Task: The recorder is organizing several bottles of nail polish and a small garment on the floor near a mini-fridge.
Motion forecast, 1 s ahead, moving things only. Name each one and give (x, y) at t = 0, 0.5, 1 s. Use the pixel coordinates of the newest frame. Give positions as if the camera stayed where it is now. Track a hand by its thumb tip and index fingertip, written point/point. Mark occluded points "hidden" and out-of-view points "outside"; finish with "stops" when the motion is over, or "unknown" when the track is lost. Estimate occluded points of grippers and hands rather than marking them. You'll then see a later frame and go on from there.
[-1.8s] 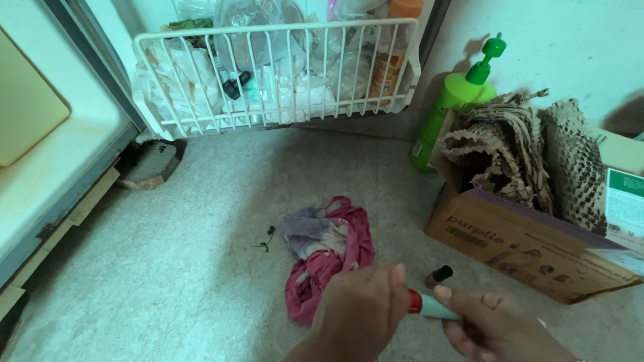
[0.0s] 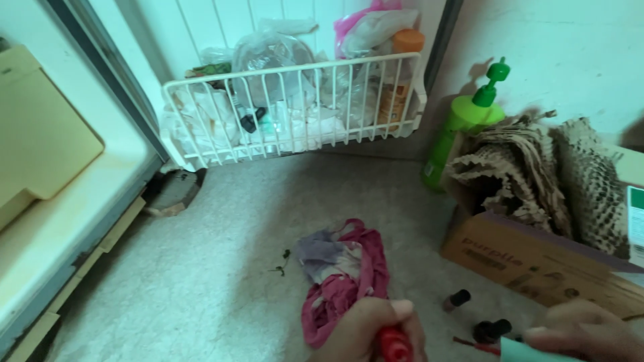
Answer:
red nail polish with mint cap: (394, 346) (276, 279) (122, 266)
left hand: (397, 300)/(408, 342) (280, 237)/(306, 225) (91, 210)/(139, 170)

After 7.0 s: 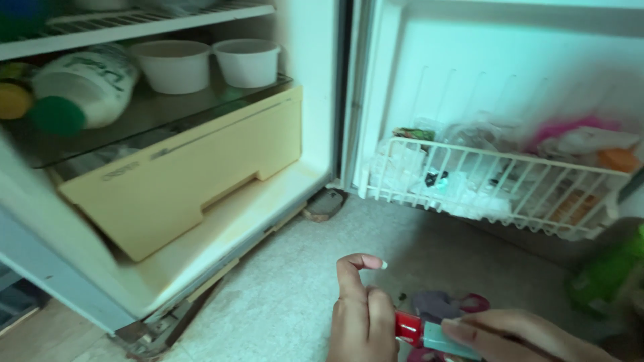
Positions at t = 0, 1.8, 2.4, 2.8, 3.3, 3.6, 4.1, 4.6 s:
red nail polish with mint cap: (411, 329) outside outside hidden hidden hidden hidden hidden
right hand: outside/(546, 330) outside outside outside outside outside outside outside

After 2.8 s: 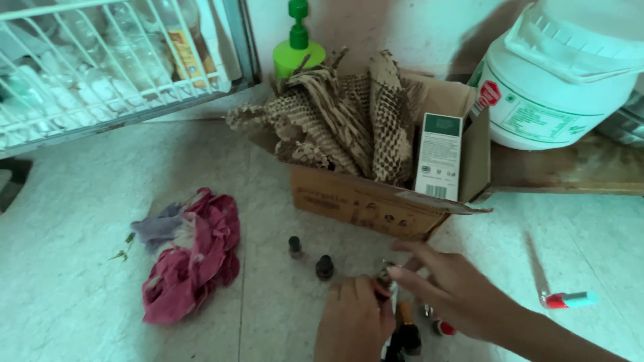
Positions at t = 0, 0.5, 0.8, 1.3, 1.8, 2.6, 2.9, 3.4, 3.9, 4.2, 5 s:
peach nail polish with clear cap: (382, 285) (360, 261) (356, 266) (358, 278) (360, 279) (358, 274) (356, 275) (359, 275) (361, 276) (363, 276) (332, 272)
left hand: (386, 306)/(370, 292) (346, 243)/(357, 255) (335, 253)/(356, 277) (334, 256)/(346, 275) (342, 258)/(349, 274) (332, 252)/(350, 272) (333, 251)/(346, 270) (337, 250)/(344, 270) (339, 249)/(347, 270) (339, 247)/(351, 265) (301, 255)/(321, 276)
right hand: (398, 275)/(396, 263) (364, 234)/(378, 244) (366, 254)/(379, 255) (378, 302)/(356, 260) (398, 301)/(372, 275) (406, 293)/(381, 263) (422, 285)/(404, 255) (436, 271)/(420, 241) (429, 281)/(411, 253) (418, 291)/(396, 262) (363, 268)/(375, 256)

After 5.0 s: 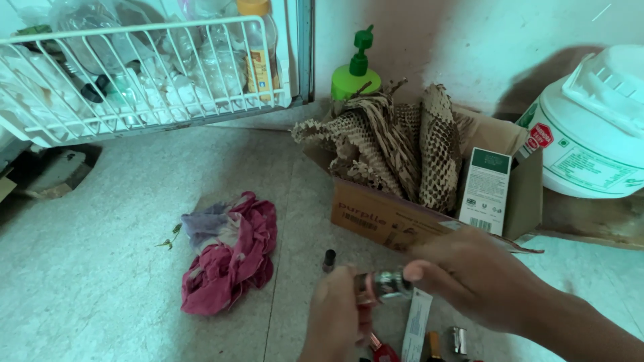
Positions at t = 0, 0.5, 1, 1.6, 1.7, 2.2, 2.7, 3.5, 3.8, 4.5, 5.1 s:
peach nail polish with clear cap: (372, 288) (331, 287) (319, 286) (318, 298) stops
blue nail polish with black cap: hidden outside outside outside outside (326, 337) (370, 322) (234, 281) (205, 281) (145, 282) (152, 315)
pink and lavender garment: (230, 251) (230, 251) (230, 251) (230, 251) (230, 251) (230, 251) (230, 251) (232, 253) (238, 302) (151, 356) (151, 356)
left hand: (346, 266)/(364, 289) (308, 274)/(325, 291) (293, 272)/(314, 283) outside outside (382, 337)/(370, 320) (389, 290)/(388, 318) (221, 270)/(206, 266) (217, 269)/(227, 275) (230, 259)/(237, 258) (256, 264)/(265, 282)
right hand: (409, 287)/(418, 277) (342, 309)/(335, 271) (321, 287)/(329, 280) (312, 306)/(316, 285) (315, 310)/(315, 277) (383, 299)/(407, 333) (408, 307)/(423, 313) (293, 253)/(311, 258) (236, 273)/(252, 277) (241, 229)/(257, 256) (263, 249)/(287, 273)

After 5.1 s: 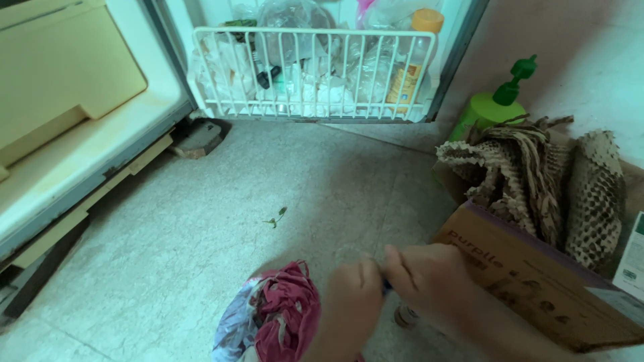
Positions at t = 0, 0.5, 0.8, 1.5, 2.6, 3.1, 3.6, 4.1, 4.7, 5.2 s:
blue nail polish with black cap: (385, 283) (258, 302) hidden hidden (333, 289) (340, 287) (345, 288) (363, 283) (422, 262) (415, 255)
pink and lavender garment: (272, 316) (304, 327) (270, 328) (308, 315) stops
left hand: (366, 264)/(368, 283) (251, 296)/(257, 304) (301, 291)/(303, 308) (307, 249)/(308, 270) (319, 266)/(331, 295) (320, 269)/(332, 296) (326, 268)/(344, 297) (340, 259)/(358, 291) (400, 242)/(414, 277) (398, 230)/(397, 255)
right hand: (388, 252)/(402, 282) (334, 304)/(330, 296) (310, 275)/(316, 291) (313, 254)/(334, 275) (342, 297)/(335, 273) (379, 291)/(366, 275) (389, 291)/(375, 273) (398, 271)/(393, 267) (443, 260)/(442, 260) (433, 266)/(435, 251)

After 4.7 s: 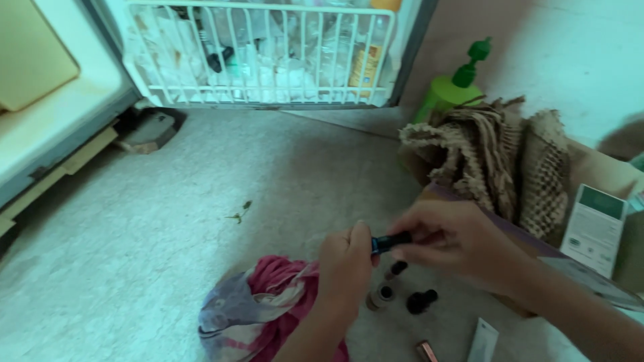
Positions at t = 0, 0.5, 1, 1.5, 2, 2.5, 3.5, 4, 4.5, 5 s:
blue nail polish with black cap: (382, 243) (375, 236) (371, 259) (365, 259) (365, 259) (365, 259) (365, 259) hidden hidden hidden
red nail polish with rose-gold cap: (428, 353) (428, 353) (428, 353) outside (426, 275) (401, 263) (284, 255) (271, 291) (277, 279) (284, 267)
pink and lavender garment: (270, 312) (270, 312) (270, 312) (270, 312) (270, 312) (270, 312) (298, 327) (265, 331) (200, 336) (208, 341)
left hand: (361, 225)/(375, 258) (359, 212)/(359, 237) (349, 237)/(333, 219) (353, 244)/(344, 231) (412, 270)/(415, 269) (367, 238)/(385, 224) (263, 247)/(270, 248) (253, 266)/(272, 260) (299, 269)/(293, 265) (310, 290)/(309, 276)
right hand: (402, 239)/(402, 239) (393, 246)/(395, 231) (372, 260)/(370, 247) outside (430, 269)/(428, 277) (417, 228)/(431, 262) (288, 256)/(302, 266) (281, 257)/(296, 268) (301, 249)/(307, 252) (274, 268)/(283, 252)

